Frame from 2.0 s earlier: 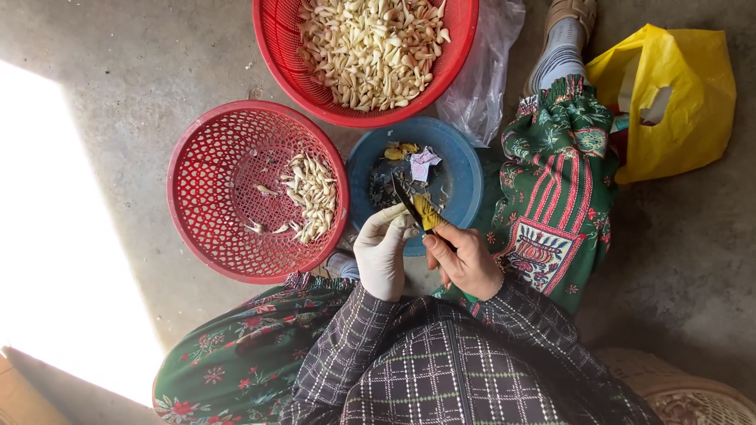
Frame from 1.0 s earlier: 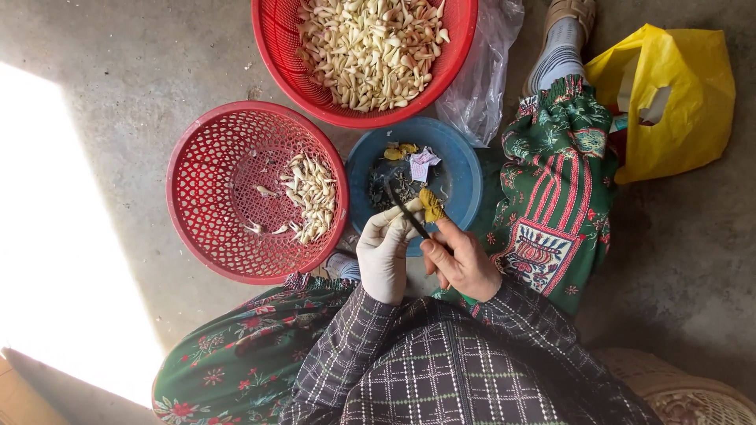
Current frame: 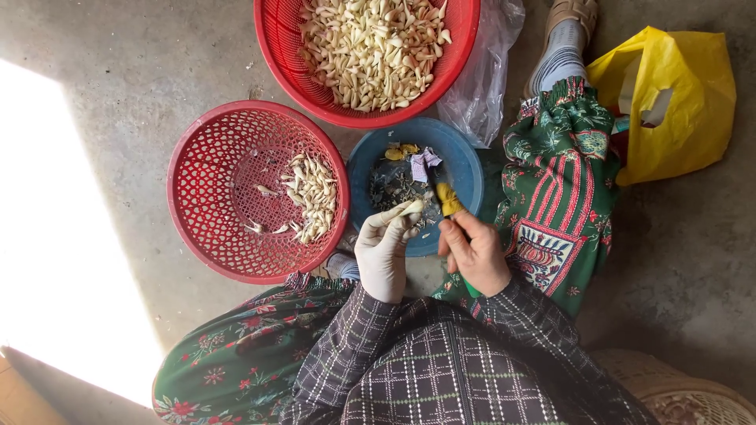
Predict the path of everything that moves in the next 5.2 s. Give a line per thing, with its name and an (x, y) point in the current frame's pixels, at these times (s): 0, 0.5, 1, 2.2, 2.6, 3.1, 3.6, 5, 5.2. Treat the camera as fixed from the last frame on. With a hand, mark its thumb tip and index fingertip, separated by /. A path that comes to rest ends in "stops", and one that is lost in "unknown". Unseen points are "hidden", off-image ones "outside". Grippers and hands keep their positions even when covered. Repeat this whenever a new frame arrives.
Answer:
green-handled knife: (450, 229) (432, 242) (432, 237) (427, 242) (429, 242) (449, 239) (436, 237) (491, 202) (476, 215)
left hand: (402, 218)/(398, 213) (394, 220)/(389, 206) (401, 218)/(393, 207) (404, 218)/(395, 211) (402, 222)/(391, 217) (398, 219)/(391, 213) (399, 218)/(393, 210) (418, 183)/(421, 177) (337, 133)/(342, 101)
right hand: (446, 223)/(436, 227) (436, 244)/(426, 216) (433, 242)/(425, 216) (425, 247)/(423, 220) (427, 247)/(420, 216) (448, 227)/(433, 197) (436, 240)/(426, 219) (495, 194)/(488, 193) (478, 210)/(469, 191)

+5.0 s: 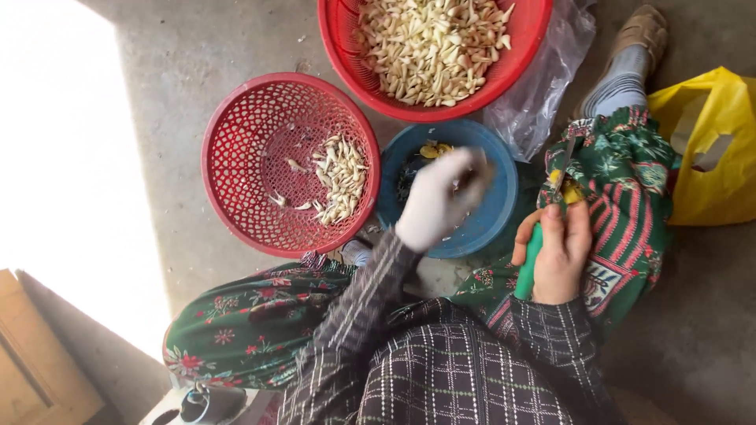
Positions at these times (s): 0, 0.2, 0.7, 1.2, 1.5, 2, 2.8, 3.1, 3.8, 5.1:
green-handled knife: (549, 213) (531, 222) (500, 216) (472, 228) (476, 230) (478, 231) (491, 232) (484, 225) (489, 225) (479, 224)
garlic clove: hidden hidden hidden (449, 190) (456, 192) (454, 192) (456, 193) (469, 188) (460, 194) (458, 192)
left hand: (482, 178)/(488, 172) (397, 115)/(411, 84) (321, 153)/(313, 155) (443, 197)/(438, 184) (446, 204)/(438, 191) (450, 206)/(439, 194) (455, 200)/(449, 185) (450, 197)/(457, 179) (449, 203)/(454, 189) (454, 203)/(446, 193)
right hand: (557, 205)/(548, 203) (537, 217)/(528, 197) (499, 213)/(486, 208) (477, 234)/(469, 198) (478, 239)/(468, 207) (476, 241)/(468, 209) (489, 229)/(489, 185) (485, 231)/(477, 205) (492, 231)/(485, 197) (482, 231)/(475, 211)

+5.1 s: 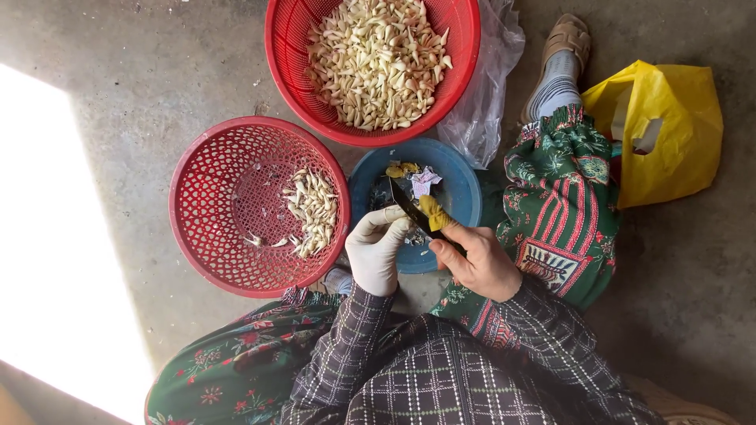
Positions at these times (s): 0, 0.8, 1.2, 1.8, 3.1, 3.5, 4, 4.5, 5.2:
green-handled knife: (433, 237) (458, 231) (451, 233) (438, 239) (431, 235) (458, 223) (441, 234) (440, 230) (447, 240)
left hand: (408, 222)/(399, 214) (403, 213)/(398, 211) (402, 217)/(397, 213) (409, 215)/(402, 209) (405, 213)/(395, 210) (394, 207)/(385, 208) (398, 210)/(390, 210) stops
right hand: (436, 243)/(428, 226) (456, 227)/(442, 224) (451, 232)/(439, 232) (439, 243)/(433, 218) (432, 239)/(424, 228) (458, 221)/(450, 210) (443, 237)/(434, 218) (441, 235)/(432, 238) (447, 234)/(435, 210)

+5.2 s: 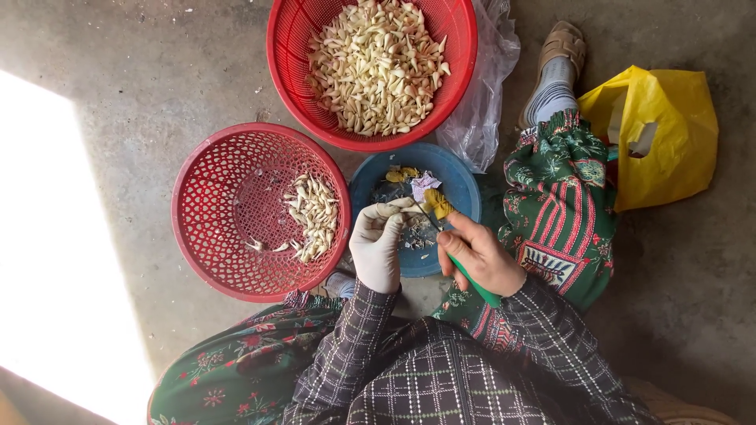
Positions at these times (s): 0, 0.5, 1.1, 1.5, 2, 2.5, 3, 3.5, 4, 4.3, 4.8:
left hand: (399, 214)/(391, 211) (411, 212)/(405, 202) (408, 217)/(401, 210) (409, 219)/(398, 208) (410, 224)/(404, 201) (409, 220)/(400, 208) (411, 216)/(404, 206) (409, 216)/(402, 208) (405, 218)/(398, 210) (410, 221)/(401, 212) (410, 217)/(402, 195)
right hand: (447, 236)/(434, 212) (438, 243)/(429, 221) (441, 242)/(424, 220) (440, 245)/(424, 223) (444, 242)/(425, 229) (443, 243)/(427, 221) (451, 235)/(430, 220) (448, 239)/(430, 223) (445, 247)/(430, 229) (439, 247)/(428, 235) (446, 236)/(432, 222)

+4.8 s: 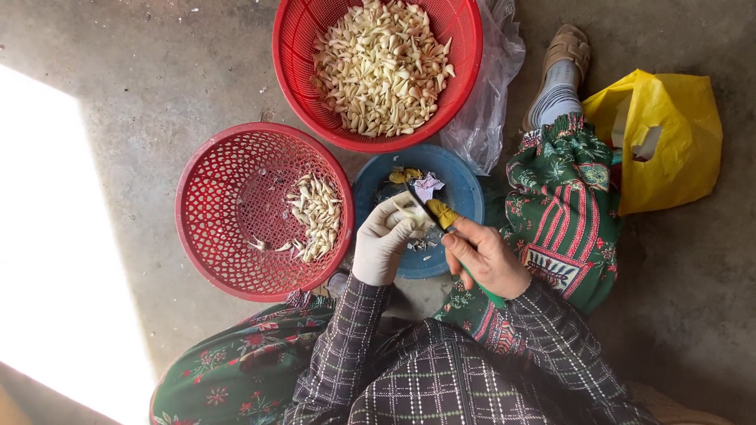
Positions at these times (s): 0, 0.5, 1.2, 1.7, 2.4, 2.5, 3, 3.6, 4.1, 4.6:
green-handled knife: (449, 237) (448, 234) (452, 232) (444, 244) (423, 248) (413, 244) (414, 236) (412, 239) (424, 238) (425, 240)
handful of garlic cloves: hidden hidden hidden hidden (311, 190) (327, 188) (387, 218) (383, 206) (388, 212) (389, 213)
left hand: (414, 219)/(407, 198) (407, 216)/(394, 204) (350, 153)/(336, 119) (257, 233)/(254, 234) (308, 202)/(299, 178) (328, 197)/(313, 170) (392, 222)/(384, 202) (375, 204)/(381, 193) (384, 211)/(380, 203) (386, 214)/(382, 205)
right hand: (450, 238)/(436, 224) (445, 236)/(439, 218) (450, 225)/(445, 206) (437, 233)/(424, 216) (416, 237)/(405, 217) (408, 230)/(401, 212) (415, 233)/(399, 226) (412, 242)/(401, 217) (427, 234)/(406, 208) (426, 236)/(406, 211)

